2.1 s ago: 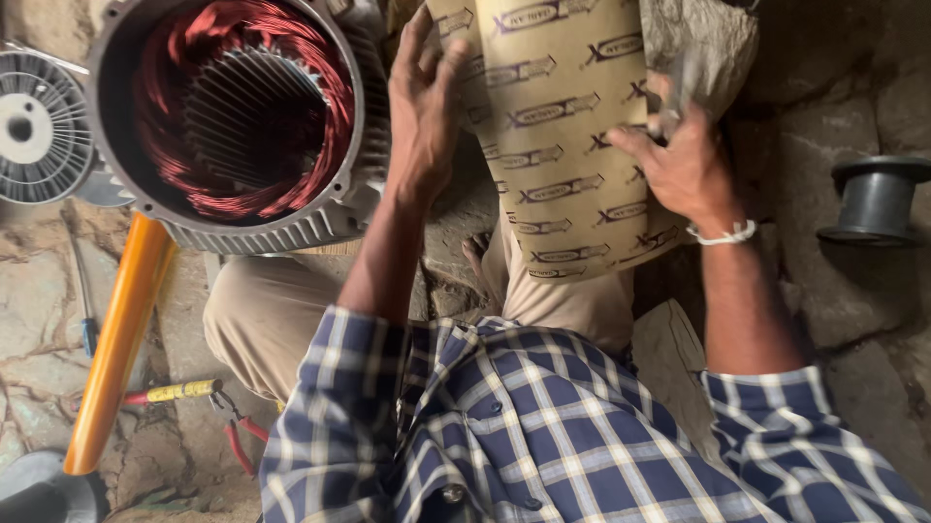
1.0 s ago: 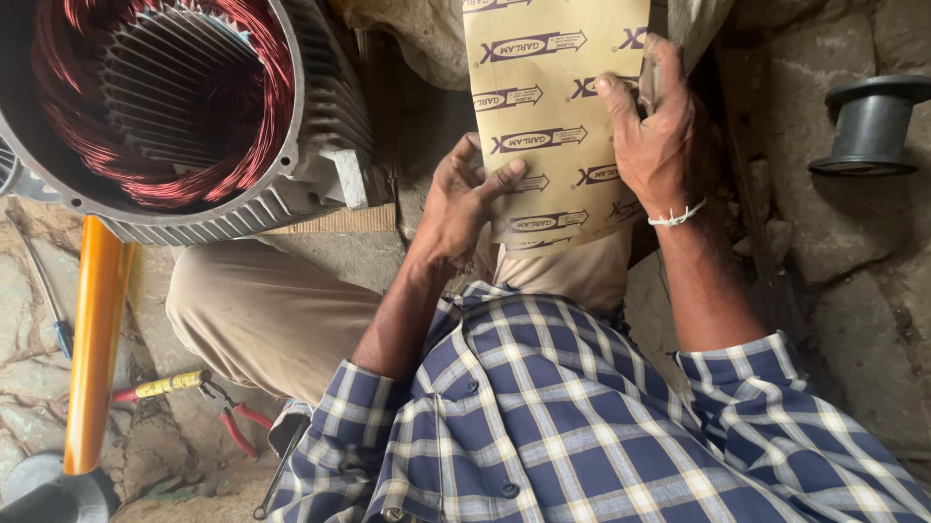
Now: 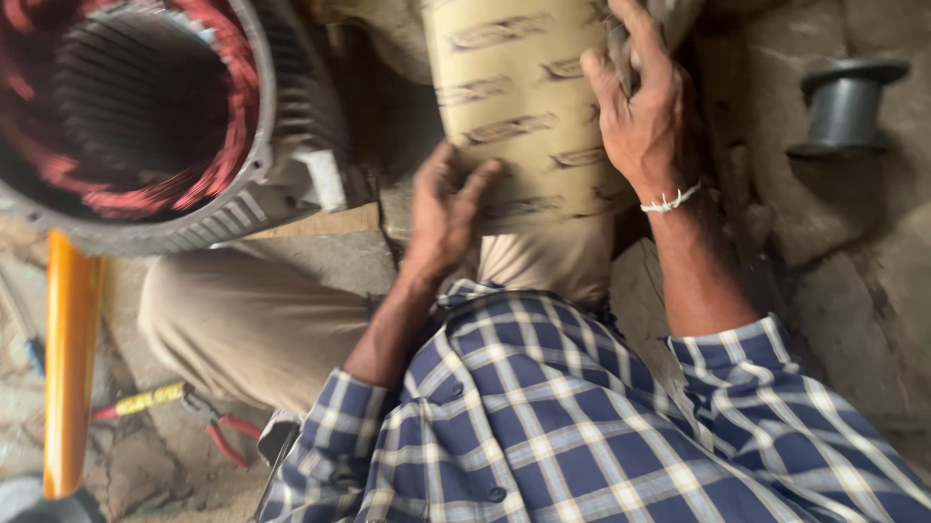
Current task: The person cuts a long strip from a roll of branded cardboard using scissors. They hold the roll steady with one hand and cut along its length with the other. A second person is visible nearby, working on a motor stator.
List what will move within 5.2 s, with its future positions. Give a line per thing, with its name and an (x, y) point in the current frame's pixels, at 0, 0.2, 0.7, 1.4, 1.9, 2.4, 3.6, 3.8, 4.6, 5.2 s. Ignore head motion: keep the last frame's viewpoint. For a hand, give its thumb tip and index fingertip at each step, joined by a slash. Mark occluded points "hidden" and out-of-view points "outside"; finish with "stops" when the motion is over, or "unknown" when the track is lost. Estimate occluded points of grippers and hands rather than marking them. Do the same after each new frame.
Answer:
red-handled scissors: (623, 58) (741, 76) (630, 262) (609, 262) (610, 263) (609, 261) (607, 261) (607, 263) (603, 261) (585, 262)
large rolled sheet of branded cardboard: (589, 174) (608, 104) (624, 90) (625, 108) (627, 109) (631, 109) (573, 108) (570, 107) (548, 105) (532, 113)
curled strip of branded cardboard: (516, 102) (483, 94) (471, 85) (492, 104) (492, 102) (499, 102) (371, 81) (371, 81) hidden hidden
left hand: (498, 164)/(494, 139) (470, 145)/(466, 120) (467, 140)/(456, 115) (483, 158)/(476, 136) (483, 161)/(475, 145) (483, 163)/(475, 149) (442, 139)/(420, 100) (485, 124)/(489, 120) (501, 118)/(459, 104) (470, 154)/(393, 97)
right hand: (590, 65)/(620, 15) (660, 89)/(682, 44) (644, 336)/(617, 278) (623, 331)/(595, 274) (630, 331)/(596, 274) (629, 332)/(596, 274) (612, 324)/(598, 274) (612, 327)/(601, 267) (607, 325)/(606, 266) (592, 329)/(591, 251)

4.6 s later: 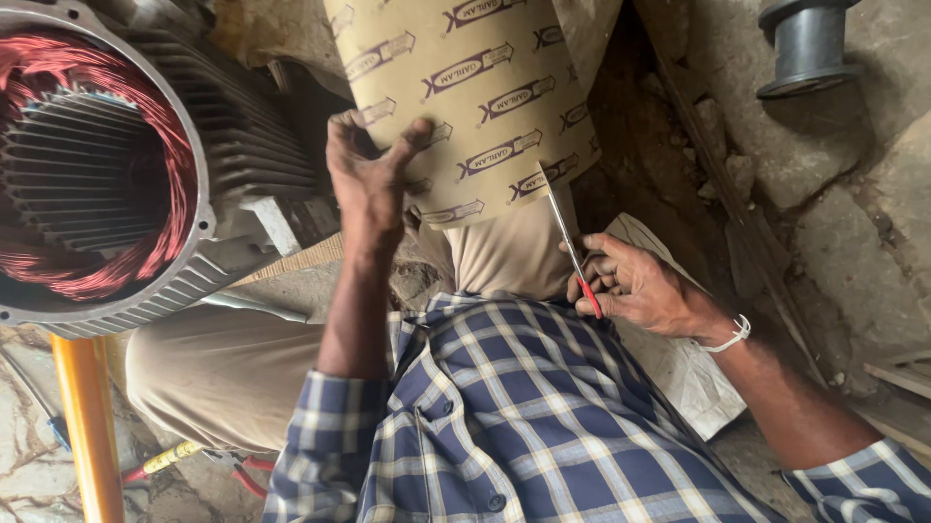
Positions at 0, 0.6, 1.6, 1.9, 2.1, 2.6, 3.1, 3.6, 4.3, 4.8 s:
red-handled scissors: (569, 244) (547, 251) (538, 243) (537, 239) (537, 237) (532, 230) (537, 237) (536, 230) (533, 225) (539, 222)
large rolled sheet of branded cardboard: (473, 102) (456, 114) (458, 133) (459, 127) (461, 128) (465, 129) (468, 130) (473, 133) (477, 111) (471, 86)
left hand: (425, 127)/(385, 118) (402, 169)/(313, 127) (421, 197)/(339, 144) (423, 200)/(348, 150) (422, 201)/(347, 151) (425, 222)/(360, 174) (428, 225)/(380, 180) (428, 229)/(376, 180) (432, 238)/(385, 193) (432, 267)/(400, 217)
right hand: (583, 309)/(575, 248) (564, 318)/(553, 237) (548, 312)/(537, 218) (550, 310)/(538, 216) (552, 305)/(540, 215) (549, 302)/(538, 208) (547, 300)/(532, 239) (556, 292)/(535, 231) (540, 267)/(524, 208) (550, 233)/(541, 171)

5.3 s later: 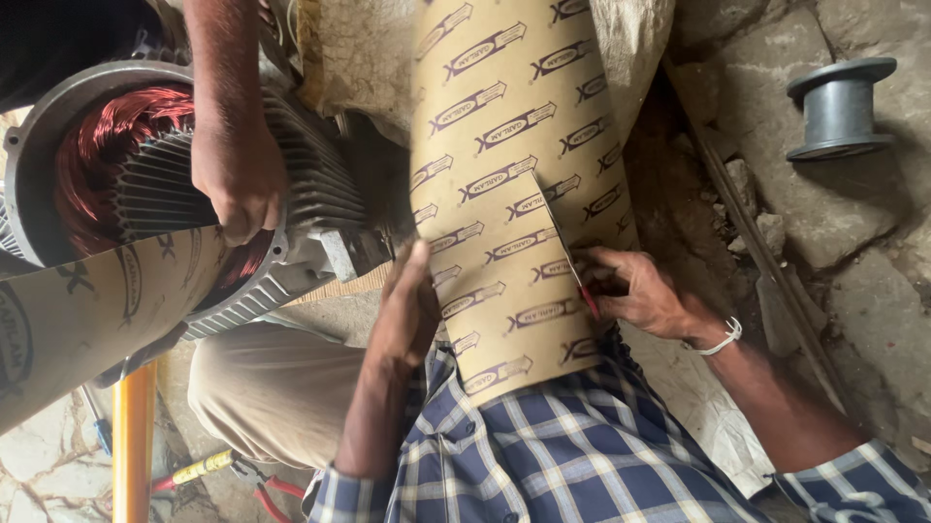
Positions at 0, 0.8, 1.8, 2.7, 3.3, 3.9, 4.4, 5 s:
red-handled scissors: (570, 264) hidden (588, 309) (561, 255) (543, 225) (534, 198) (530, 175) hidden
large rolled sheet of branded cardboard: (519, 160) (518, 210) (534, 206) (536, 177) (537, 165) (538, 148) (556, 111) (507, 158)
left hand: (425, 247)/(447, 225) (459, 232)/(402, 206) (464, 236)/(405, 207) (473, 240)/(421, 213) (473, 238)/(425, 212) (466, 235)/(437, 214) (428, 214)/(439, 197) (414, 237)/(407, 214)
right hand: (597, 310)/(588, 253) (616, 363)/(602, 307) (602, 339)/(588, 287) (580, 276)/(563, 228) (568, 243)/(549, 198) (547, 215)/(532, 169) (546, 201)/(519, 172) (591, 267)/(571, 219)

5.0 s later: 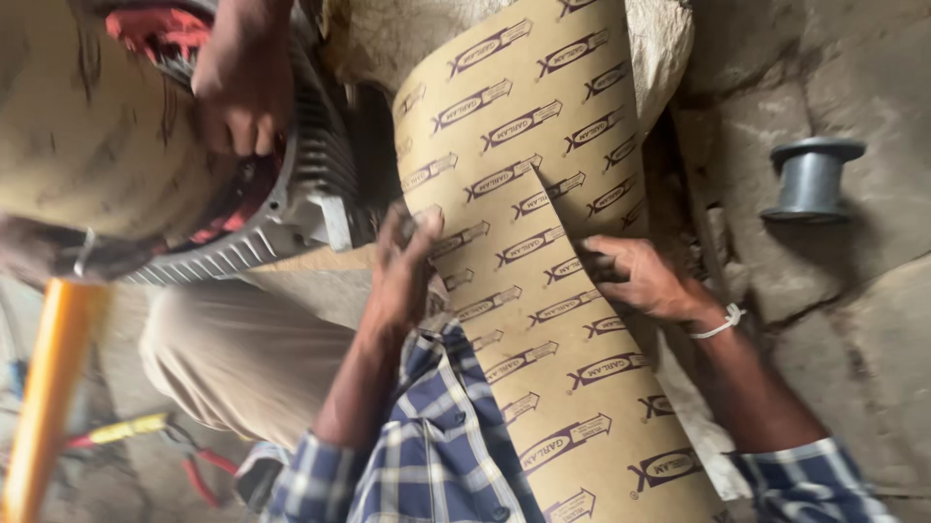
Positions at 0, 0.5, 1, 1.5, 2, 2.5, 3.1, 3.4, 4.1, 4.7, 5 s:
red-handled scissors: hidden hidden hidden hidden hidden (533, 149) (603, 84) (644, 100) (643, 104) (634, 127) (629, 140)
large rolled sheet of branded cardboard: (538, 167) (517, 170) (527, 159) (522, 150) (519, 125) (550, 132) (562, 78) (562, 78) (562, 78) (552, 117) (526, 98)
curled strip of branded cardboard: hidden hidden hidden hidden hidden hidden (502, 226) (492, 174) outside (570, 45) (614, 64)
left hand: (437, 224)/(427, 204) (451, 206)/(407, 180) (452, 204)/(416, 186) (453, 207)/(415, 184) (453, 211)/(414, 189) (455, 220)/(424, 193) (432, 196)/(397, 176) (396, 123)/(354, 85) outside (558, 185)/(555, 168) (553, 188)/(548, 181)
right hand: (593, 289)/(579, 240) (584, 277)/(557, 236) (569, 276)/(545, 231) (562, 236)/(542, 199) (548, 203)/(535, 158) (548, 170)/(538, 126) (568, 156)/(561, 124) (591, 132)/(588, 107) (599, 125)/(584, 121) (613, 92)/(576, 92) (642, 100)/(608, 102)

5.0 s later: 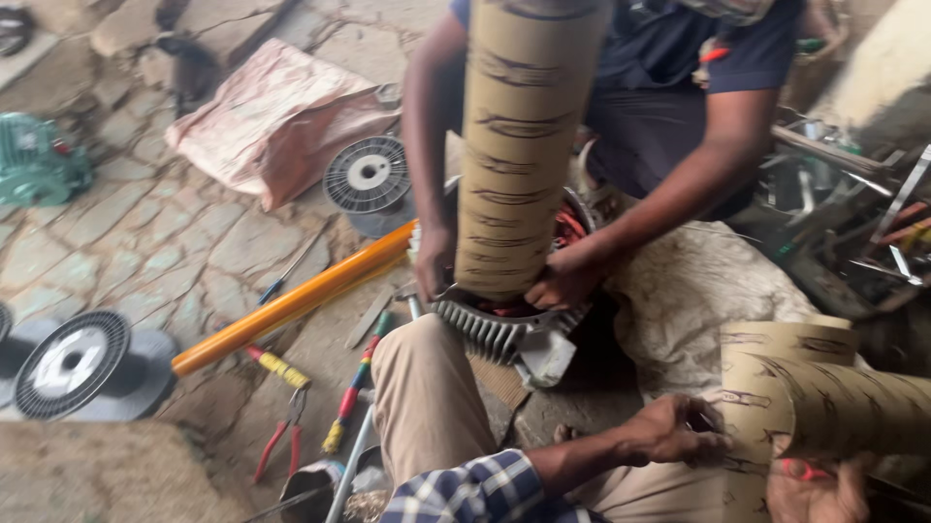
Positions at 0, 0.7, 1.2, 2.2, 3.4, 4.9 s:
red-handled scissors: (829, 477) (899, 473) (817, 420) (826, 413) (840, 444) outside
large rolled sheet of branded cardboard: (771, 370) (752, 316) (703, 326) (796, 471) (808, 468) (930, 492)
curled strip of branded cardboard: (858, 410) (829, 390) (793, 330) (780, 377) (804, 386) (881, 411)
left hand: (731, 447)/(726, 438) (699, 388)/(708, 382) (706, 344)/(708, 329) (700, 418)/(699, 383) (725, 412)/(728, 387) (740, 389)/(741, 366)
right hand: (867, 458)/(831, 431) (855, 445)/(843, 431) (774, 460)/(783, 473) (781, 429)/(788, 422) (777, 445)/(794, 447) outside

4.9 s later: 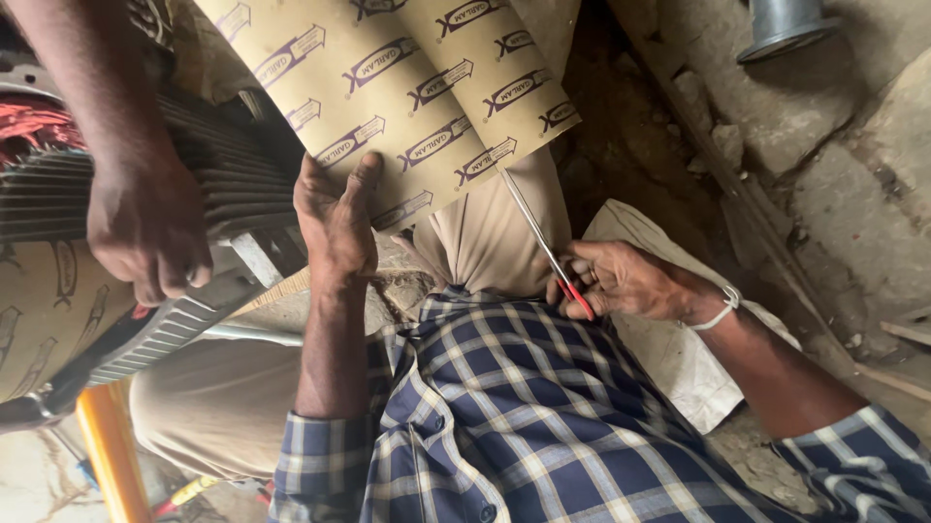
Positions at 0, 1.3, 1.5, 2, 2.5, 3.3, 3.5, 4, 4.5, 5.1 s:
red-handled scissors: (547, 247) (533, 238) (529, 237) (535, 237) (544, 232) (539, 239) (541, 235) (521, 248) (511, 246) (508, 241)
large rolled sheet of branded cardboard: (512, 80) (510, 90) (505, 90) (491, 95) (479, 112) (467, 119) (444, 124) (416, 135) (417, 145) (417, 152)
curled strip of branded cardboard: (371, 102) (375, 109) (370, 110) (344, 149) (250, 131) (296, 145) (296, 145) hidden hidden hidden
left hand: (375, 157)/(353, 131) (386, 171)/(365, 144) (385, 170)/(364, 143) (380, 181)/(365, 156) (304, 181)/(288, 168) (390, 144)/(394, 141) (393, 155)/(363, 143) (374, 181)/(271, 152) (381, 195)/(282, 166) (385, 209)/(295, 174)
right hand: (566, 317)/(536, 269) (552, 300)/(527, 253) (554, 299)/(526, 252) (557, 290)/(528, 247) (566, 289)/(548, 258) (565, 296)/(538, 257) (570, 294)/(535, 249) (545, 310)/(523, 242) (530, 311)/(508, 223) (527, 305)/(505, 216)

